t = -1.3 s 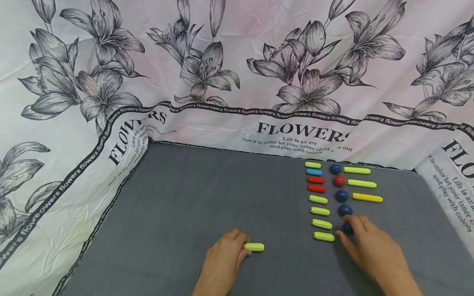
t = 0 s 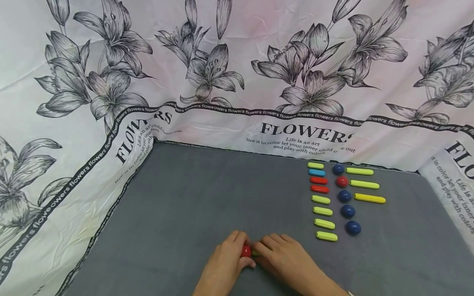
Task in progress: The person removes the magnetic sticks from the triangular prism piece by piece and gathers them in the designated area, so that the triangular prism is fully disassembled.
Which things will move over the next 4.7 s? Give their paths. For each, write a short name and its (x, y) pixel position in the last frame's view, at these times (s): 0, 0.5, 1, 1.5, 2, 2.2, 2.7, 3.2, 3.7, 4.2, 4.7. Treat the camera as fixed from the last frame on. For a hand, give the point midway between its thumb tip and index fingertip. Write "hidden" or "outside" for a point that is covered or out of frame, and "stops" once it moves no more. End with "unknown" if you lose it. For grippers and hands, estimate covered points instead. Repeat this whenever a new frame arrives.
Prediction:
short lime-green magnetic stick: (257, 252) (273, 246) (290, 240) (322, 243) (331, 248) stops
red magnetic ball: (245, 251) (245, 251) (244, 249) (246, 249) (251, 249) (252, 249) (261, 248) stops
left hand: (257, 255) (257, 255) (255, 255) (257, 254) (262, 255) (262, 254) (270, 253) (272, 246) (259, 238) (252, 236) (250, 234)
right hand: (258, 253) (258, 252) (287, 242) (320, 248) (329, 253) (329, 253) (329, 253) (316, 248) (285, 248) (263, 249) (263, 253)

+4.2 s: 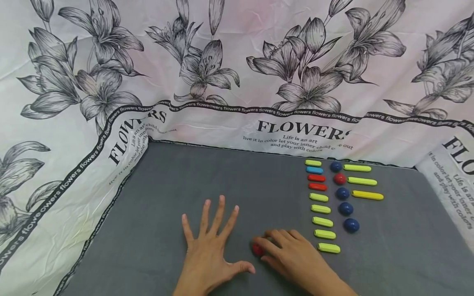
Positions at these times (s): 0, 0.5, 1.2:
red magnetic ball: (258, 248) (258, 249) (332, 238)
right hand: (261, 249) (261, 253) (330, 243)

